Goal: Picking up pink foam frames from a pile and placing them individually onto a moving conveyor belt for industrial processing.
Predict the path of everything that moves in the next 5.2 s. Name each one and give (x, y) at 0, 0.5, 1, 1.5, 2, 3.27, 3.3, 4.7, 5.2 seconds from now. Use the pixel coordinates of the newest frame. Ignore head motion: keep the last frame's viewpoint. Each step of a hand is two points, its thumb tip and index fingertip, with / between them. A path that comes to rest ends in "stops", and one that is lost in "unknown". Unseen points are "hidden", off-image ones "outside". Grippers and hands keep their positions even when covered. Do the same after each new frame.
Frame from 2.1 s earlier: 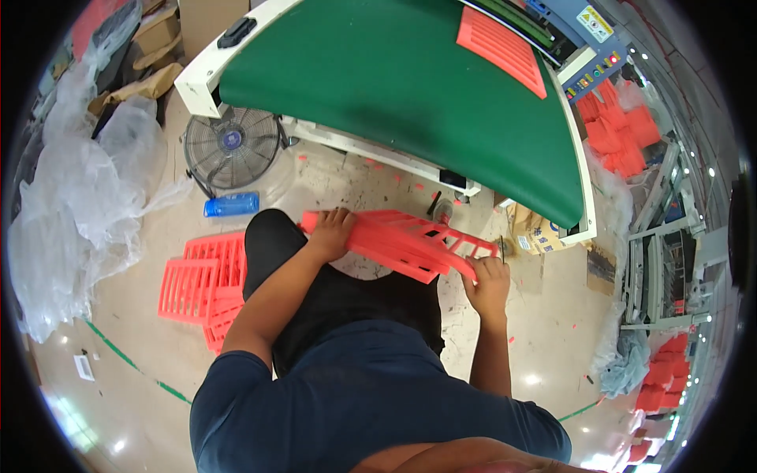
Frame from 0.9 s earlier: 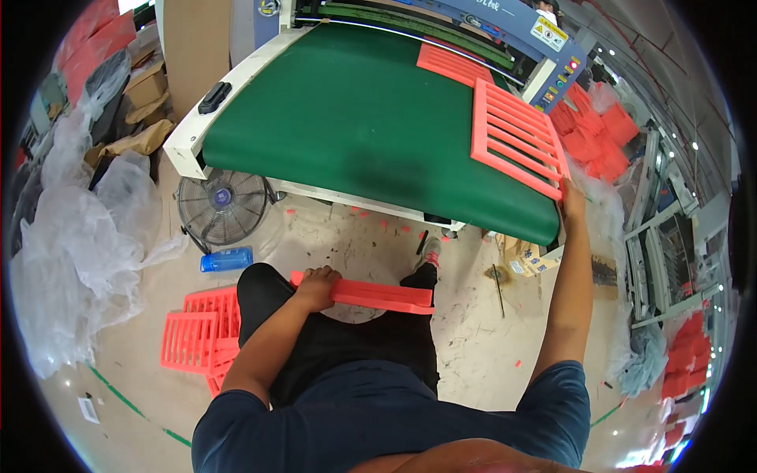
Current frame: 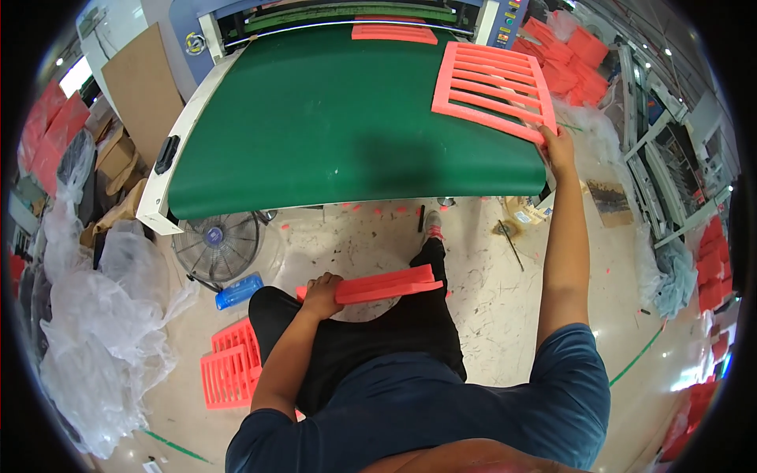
pink slatted foam frame: (494, 89) (498, 85) (499, 86) (497, 92) (453, 120) (411, 33) stops
right hand: (540, 124)/(542, 127) (544, 128)/(545, 125) (544, 126)/(545, 126) (556, 122)/(550, 129) (549, 124)/(539, 126) (541, 143)/(526, 134) (541, 143)/(526, 134) (539, 137)/(528, 126) (540, 137)/(529, 125)

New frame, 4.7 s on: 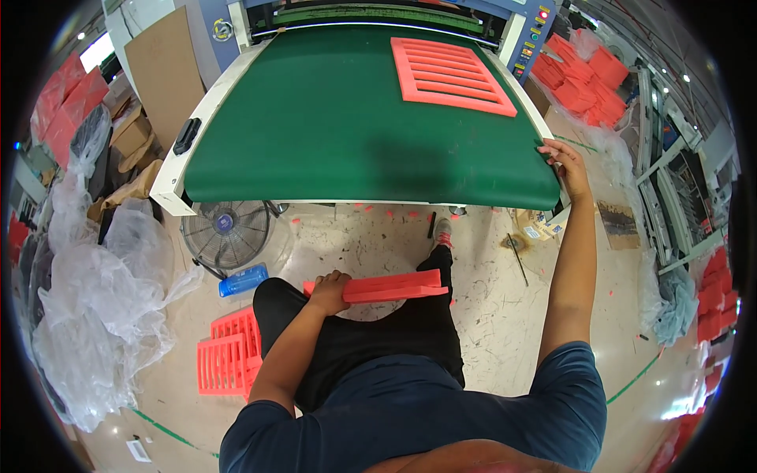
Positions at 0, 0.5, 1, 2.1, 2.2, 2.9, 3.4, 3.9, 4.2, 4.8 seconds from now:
stack of pink foam frames: (377, 286) (377, 287) hidden (378, 286) (379, 284) (403, 273) (400, 269) (402, 271) (404, 273) (388, 280)

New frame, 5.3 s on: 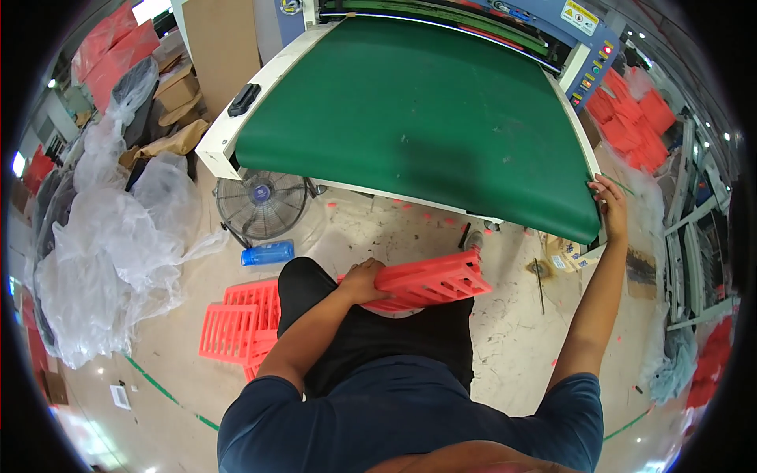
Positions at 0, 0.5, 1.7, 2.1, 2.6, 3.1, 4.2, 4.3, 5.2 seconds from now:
stack of pink foam frames: (421, 281) (422, 281) (421, 283) (421, 282) (421, 279) (415, 275) (425, 293) (431, 303) (438, 279)
left hand: (389, 296)/(385, 269) (388, 296)/(382, 269) (387, 298)/(380, 270) (387, 297)/(380, 269) (386, 295)/(379, 268) (381, 287)/(378, 261) (392, 289)/(383, 246) (396, 293)/(381, 244) (398, 288)/(390, 275)

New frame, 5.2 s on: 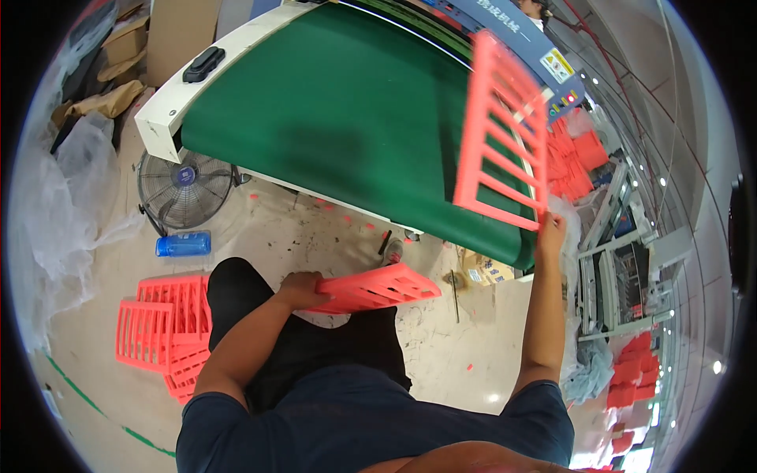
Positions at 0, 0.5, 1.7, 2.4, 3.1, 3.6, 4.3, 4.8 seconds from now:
pink slatted foam frame: (505, 132) (434, 109) (446, 58) (446, 58) (446, 58) (446, 58) hidden hidden
pink slatted foam frame: hidden hidden hidden hidden hidden (428, 267) (527, 160) (536, 156)
stack of pink foam frames: (369, 290) (348, 272) (354, 259) (346, 313) (347, 311) (336, 263) (336, 295) (334, 296)
left hand: (328, 299)/(318, 284) (315, 291)/(304, 281) (320, 282)/(309, 272) (310, 309)/(317, 290) (310, 298)/(318, 282) (278, 261)/(275, 249) (297, 302)/(296, 287) (294, 300)/(293, 288)
right hand: (546, 209)/(547, 214) (466, 174)/(486, 173) (404, 323)/(394, 313) (384, 353)/(380, 312) (377, 348)/(377, 323) (489, 334)/(496, 313) (550, 215)/(547, 217) (554, 214)/(550, 219)

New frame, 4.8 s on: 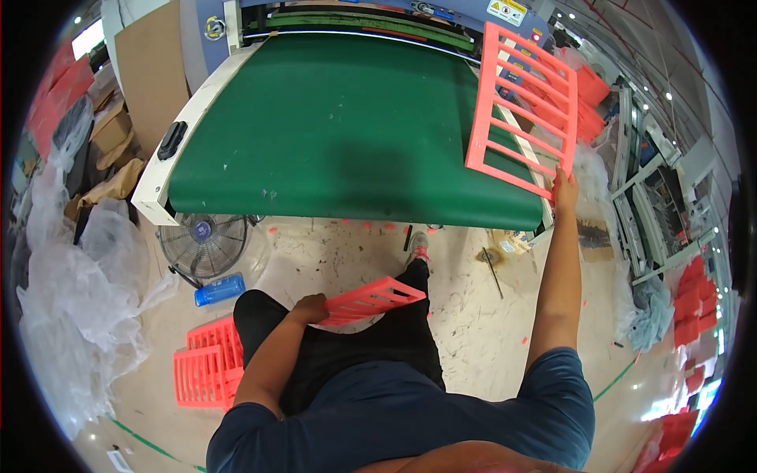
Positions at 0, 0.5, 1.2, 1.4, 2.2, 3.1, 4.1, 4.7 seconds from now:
pink slatted foam frame: (525, 110) (525, 111) (525, 111) (519, 113) (441, 144) (401, 67) stops
right hand: (559, 165)/(557, 171) (560, 165)/(558, 172) (561, 166)/(559, 172) (561, 167)/(569, 168) (522, 192)/(524, 186) (533, 179)/(544, 173) (535, 187)/(543, 175) (535, 192)/(541, 177)

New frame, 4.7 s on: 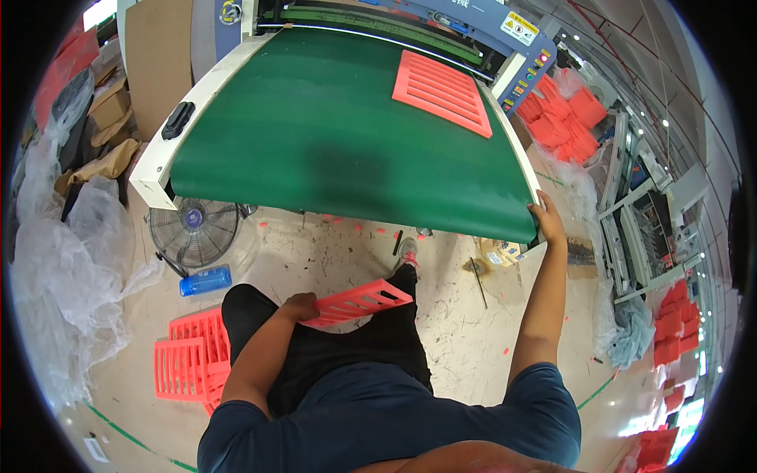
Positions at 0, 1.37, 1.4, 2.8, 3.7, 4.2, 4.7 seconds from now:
stack of pink foam frames: (355, 303) (355, 302) (355, 302) (366, 271) (366, 266) (365, 268) (381, 268)
left hand: (317, 314)/(313, 303) (318, 314)/(313, 302) (317, 314)/(314, 302) (328, 298)/(322, 290) (327, 295)/(320, 286) (329, 295)/(321, 286) (329, 300)/(323, 292)

